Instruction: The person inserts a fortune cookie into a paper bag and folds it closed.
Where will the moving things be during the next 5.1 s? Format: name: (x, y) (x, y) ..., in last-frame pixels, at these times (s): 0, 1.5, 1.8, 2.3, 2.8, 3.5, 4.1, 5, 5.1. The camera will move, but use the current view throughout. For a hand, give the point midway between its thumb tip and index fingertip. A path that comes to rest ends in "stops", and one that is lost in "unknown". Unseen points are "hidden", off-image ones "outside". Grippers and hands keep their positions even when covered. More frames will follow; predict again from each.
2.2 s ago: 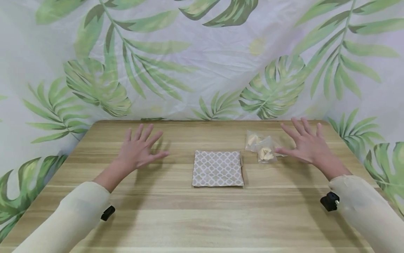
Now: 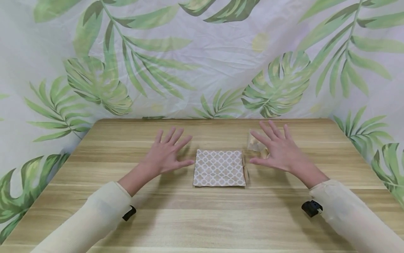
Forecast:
left hand: (185, 148) (201, 168) (199, 169) (196, 168) (196, 168) (205, 167) stops
right hand: (243, 145) (230, 161) (230, 163) (231, 164) (232, 166) (232, 165) (231, 167) (228, 166) (227, 166)

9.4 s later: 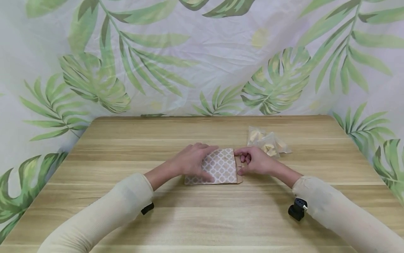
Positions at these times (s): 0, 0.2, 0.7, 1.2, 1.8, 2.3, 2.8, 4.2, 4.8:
right hand: (228, 163) (227, 162) (226, 162) (225, 166) (226, 165) (226, 166) (225, 161) (259, 149) (257, 149)

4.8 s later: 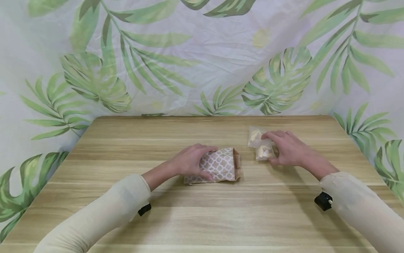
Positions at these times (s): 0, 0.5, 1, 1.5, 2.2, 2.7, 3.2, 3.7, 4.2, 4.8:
wrapped fortune cookie: (264, 151) (259, 152) (256, 153) (252, 155) (247, 158) (245, 161) (246, 163) (246, 163) (244, 162) (242, 162)
right hand: (258, 149) (253, 150) (249, 151) (245, 152) (241, 155) (240, 158) (239, 159) (239, 158) (236, 157) (235, 157)

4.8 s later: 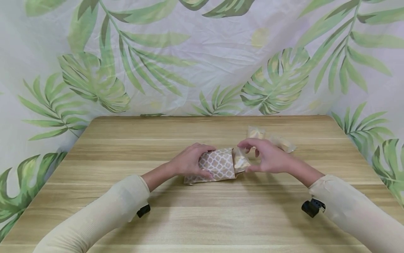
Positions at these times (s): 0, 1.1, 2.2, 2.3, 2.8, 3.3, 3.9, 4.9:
right hand: (234, 157) (231, 160) (233, 164) (232, 164) (228, 164) (228, 163) (226, 164) (237, 154)

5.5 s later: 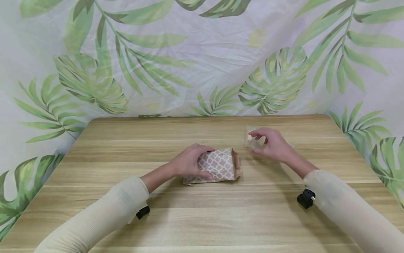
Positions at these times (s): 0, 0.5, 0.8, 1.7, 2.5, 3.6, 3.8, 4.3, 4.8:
wrapped fortune cookie: (254, 138) (253, 136) (254, 136) (254, 136) (251, 138) (248, 139) stops
right hand: (242, 142) (245, 136) (246, 134) (248, 136) (246, 139) (242, 139) stops

